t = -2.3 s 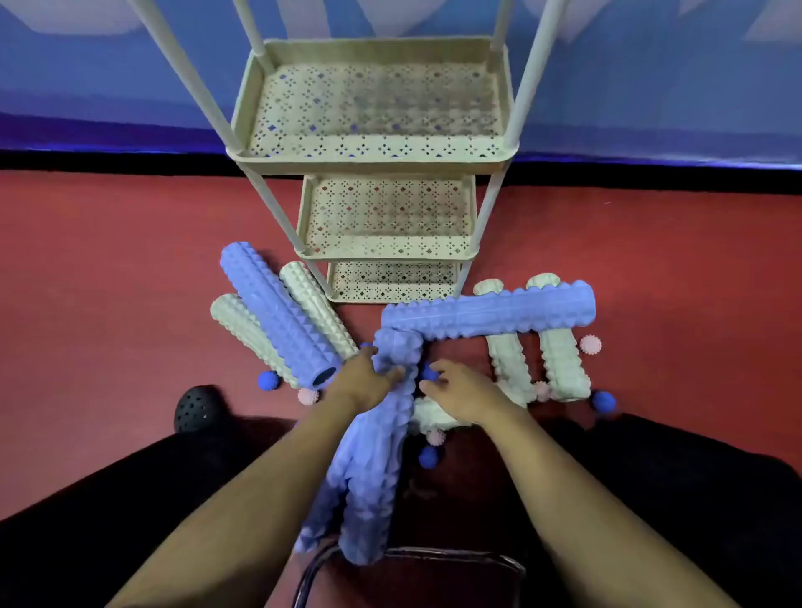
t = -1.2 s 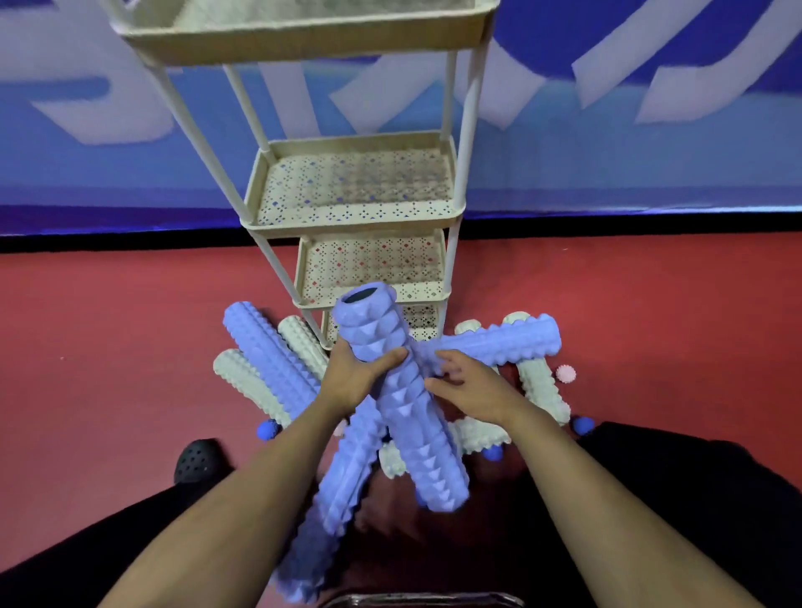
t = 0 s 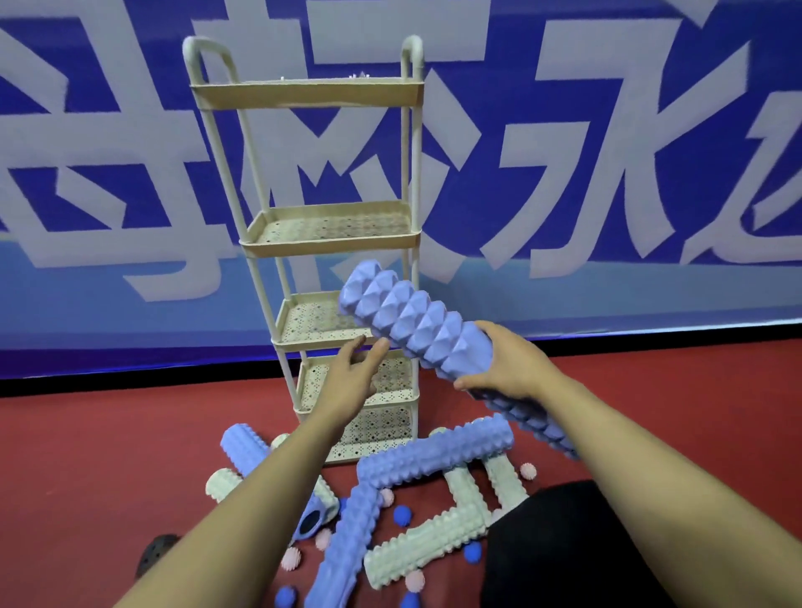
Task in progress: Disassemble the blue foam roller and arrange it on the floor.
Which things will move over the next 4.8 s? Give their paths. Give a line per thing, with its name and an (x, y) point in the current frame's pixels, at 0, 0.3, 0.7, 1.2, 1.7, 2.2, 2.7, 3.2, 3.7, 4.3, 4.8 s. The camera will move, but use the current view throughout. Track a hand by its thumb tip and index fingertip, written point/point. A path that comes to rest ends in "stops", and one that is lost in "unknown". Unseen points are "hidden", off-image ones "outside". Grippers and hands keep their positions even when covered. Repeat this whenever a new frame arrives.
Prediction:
blue foam roller: (470, 357) (522, 384) (569, 411) (587, 434) (572, 435) stops
blue foam roller: (436, 453) (436, 453) (436, 453) (436, 453) (436, 453) (439, 447) (440, 456) (472, 426) (500, 383) (530, 361) (547, 372)
left hand: (385, 338)/(368, 333) (435, 376)/(421, 372) (475, 393)/(456, 396) (469, 429)/(456, 427) (467, 431)/(455, 429) (467, 454)/(450, 427) (463, 471)/(447, 439) (493, 441)/(474, 412) (521, 380)/(511, 376) (536, 353)/(530, 345) (513, 390)/(496, 384)
right hand: (455, 388)/(462, 335) (511, 396)/(513, 373) (556, 413)/(560, 397) (575, 438)/(571, 418) (543, 431)/(546, 421) (523, 464)/(528, 464) (526, 477)/(532, 469) (529, 464)/(525, 464) (521, 402)/(510, 384) (527, 380)/(530, 368) (549, 387)/(539, 360)

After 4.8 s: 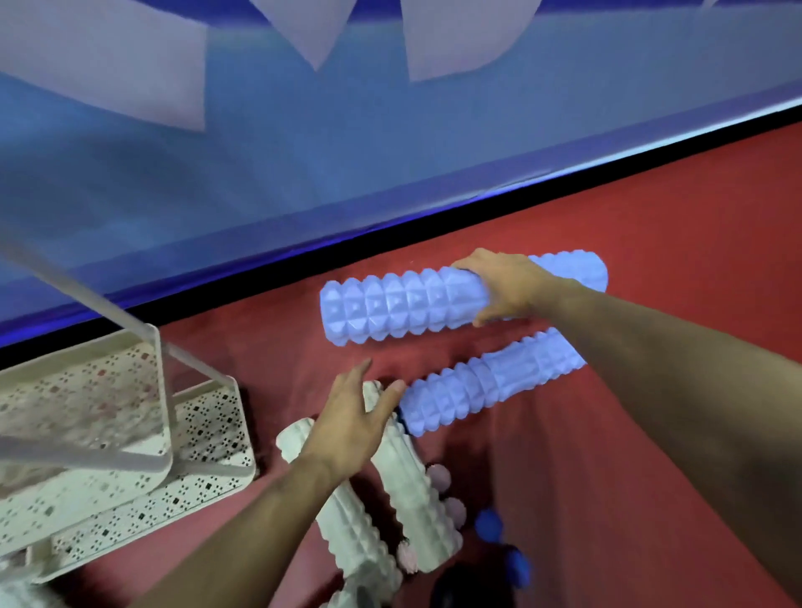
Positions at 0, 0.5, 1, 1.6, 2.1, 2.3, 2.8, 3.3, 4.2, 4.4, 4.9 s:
blue foam roller: (466, 296) (479, 336) stops
left hand: (400, 381)/(368, 354) (388, 420)/(363, 398) (350, 442)/(334, 400) outside outside outside outside outside unknown
right hand: (473, 328)/(450, 271) (485, 347)/(469, 314) (430, 366)/(427, 329) outside/(138, 587) outside outside outside outside unknown

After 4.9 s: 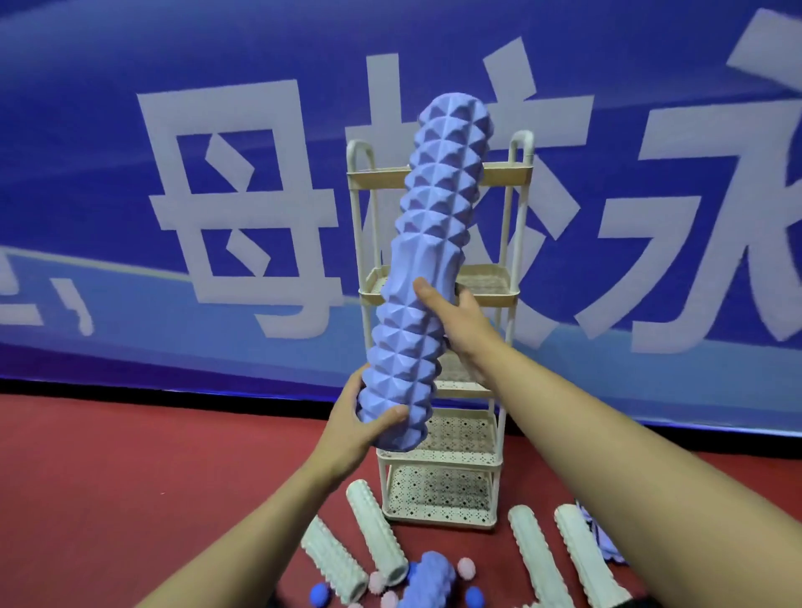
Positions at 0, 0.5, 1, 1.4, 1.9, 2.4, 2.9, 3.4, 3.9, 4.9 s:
blue foam roller: (664, 509) (664, 509) (664, 509) (664, 509) (664, 509) (664, 509) (664, 509) (664, 509) (658, 489) (681, 495)
blue foam roller: (426, 270) (568, 339) (668, 429) (716, 487) (780, 589) (743, 597) (702, 579) (697, 571) (695, 553) (695, 553)
white foam roller: (589, 558) (589, 558) (589, 558) (589, 558) (597, 561) (578, 569) (566, 574) (568, 576) (576, 596) (576, 596)
left hand: (406, 409)/(387, 369) (499, 434)/(486, 379) (551, 453)/(563, 392) (599, 492)/(601, 440) (638, 585)/(624, 566) outside/(626, 597) outside/(611, 605) outside/(619, 590) (604, 489)/(593, 493) (614, 491)/(600, 500)
right hand: (412, 281)/(430, 284) (561, 347)/(619, 335) (660, 467)/(632, 402) (690, 520)/(676, 469) outside/(745, 577) outside/(722, 592) outside/(696, 570) (698, 606)/(692, 561) (679, 498)/(696, 496) (770, 539)/(796, 566)

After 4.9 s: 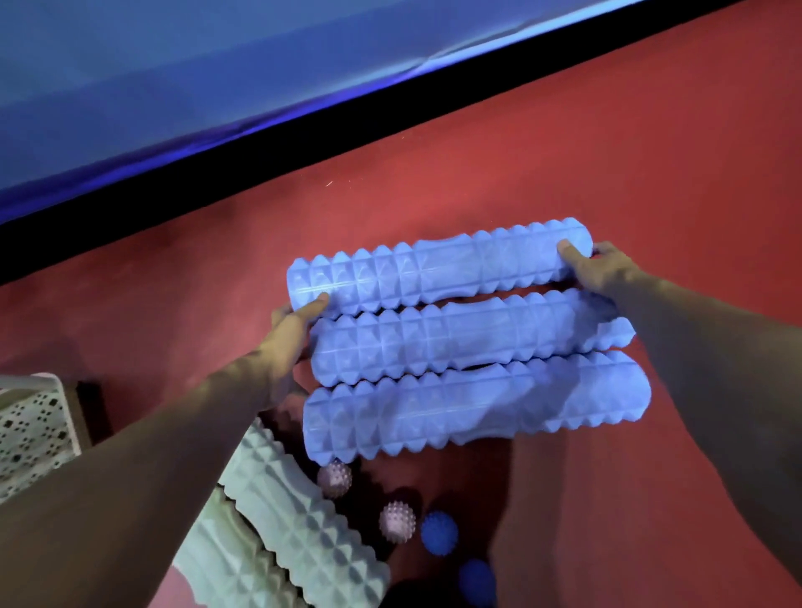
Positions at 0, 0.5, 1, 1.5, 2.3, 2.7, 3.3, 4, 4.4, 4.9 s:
blue foam roller: (474, 333) (452, 345) (449, 336) (437, 316) (439, 324) stops
blue foam roller: (441, 267) (415, 288) (389, 277) (389, 277) (340, 193) (349, 184) (403, 257) (406, 259) (419, 257) (419, 257)
blue foam roller: (476, 405) (476, 405) (482, 413) (471, 387) stops
left hand: (326, 293)/(314, 308) (315, 339)/(293, 356) (344, 364)/(339, 384) (332, 401)/(347, 412) (246, 413)/(235, 370) (227, 358)/(223, 335) (271, 321)/(256, 307) (263, 361)/(241, 327) outside unknown
right hand: (561, 240)/(582, 257) (530, 238)/(550, 262) (586, 342)/(624, 365) (516, 350)/(544, 348) (335, 236)/(350, 194) (327, 182)/(348, 153) (360, 241)/(378, 241) (347, 279)/(359, 249) outside/(103, 501) unknown

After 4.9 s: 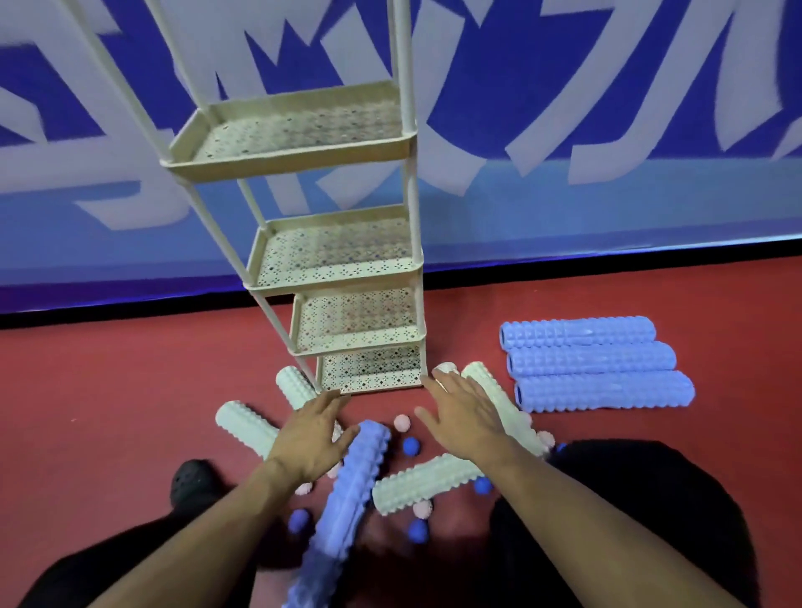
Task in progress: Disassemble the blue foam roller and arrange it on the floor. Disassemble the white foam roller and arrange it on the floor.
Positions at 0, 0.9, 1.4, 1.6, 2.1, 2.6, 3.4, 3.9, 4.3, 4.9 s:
blue foam roller: (338, 520) (338, 520) (346, 541) (348, 543) (377, 480) (503, 386) (584, 347) (580, 345) (583, 332) (583, 332)
left hand: (358, 425)/(346, 399) (341, 473)/(326, 449) (360, 497)/(332, 485) (360, 504)/(334, 485) (386, 451)/(367, 442) (525, 390)/(508, 359) (507, 366)/(495, 349) (502, 367)/(487, 353) (475, 371)/(463, 352) (393, 409)/(370, 372)
right hand: (419, 407)/(424, 376) (383, 466)/(389, 430) (387, 458)/(394, 431) (389, 463)/(395, 435) (400, 426)/(411, 423) (504, 362)/(501, 369) (592, 310)/(581, 334) (581, 317)/(582, 338) (540, 336)/(549, 336) (443, 412)/(452, 378)

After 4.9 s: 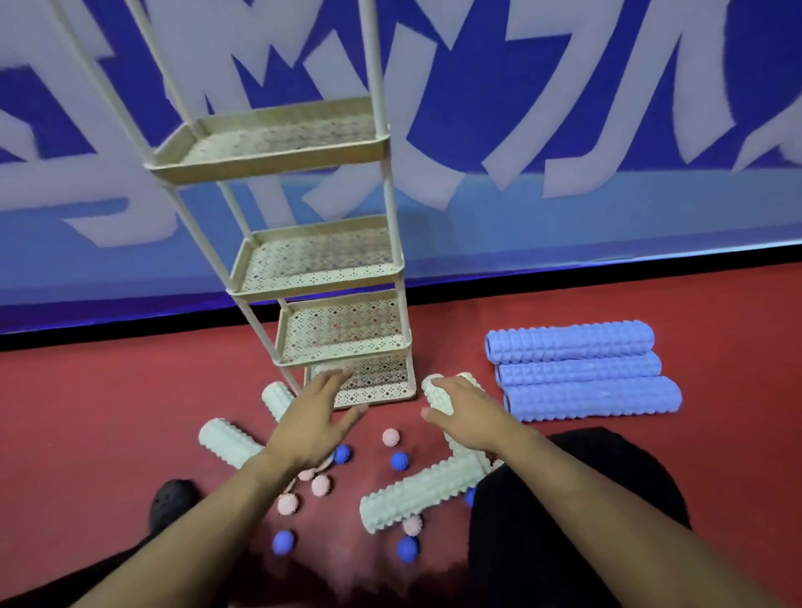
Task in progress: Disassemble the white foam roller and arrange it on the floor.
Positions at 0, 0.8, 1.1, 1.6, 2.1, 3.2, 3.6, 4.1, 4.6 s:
white foam roller: (238, 448) (238, 448) (238, 448) (243, 452) (242, 452) (198, 412) (335, 355) (510, 342) (642, 389)
left hand: (371, 403)/(351, 372) (319, 475)/(306, 444) (332, 456)/(315, 449) (279, 459)/(270, 484) (279, 455)/(273, 476) (121, 347)/(100, 335) (247, 226)/(265, 235) (519, 199)/(511, 220) (561, 362)/(553, 347)
right hand: (424, 409)/(434, 377) (362, 482)/(373, 437) (383, 467)/(395, 433) (354, 440)/(366, 415) (334, 466)/(348, 443) (236, 423)/(265, 357) (260, 389)/(298, 336) (507, 340)/(505, 326) (629, 371)/(631, 383)

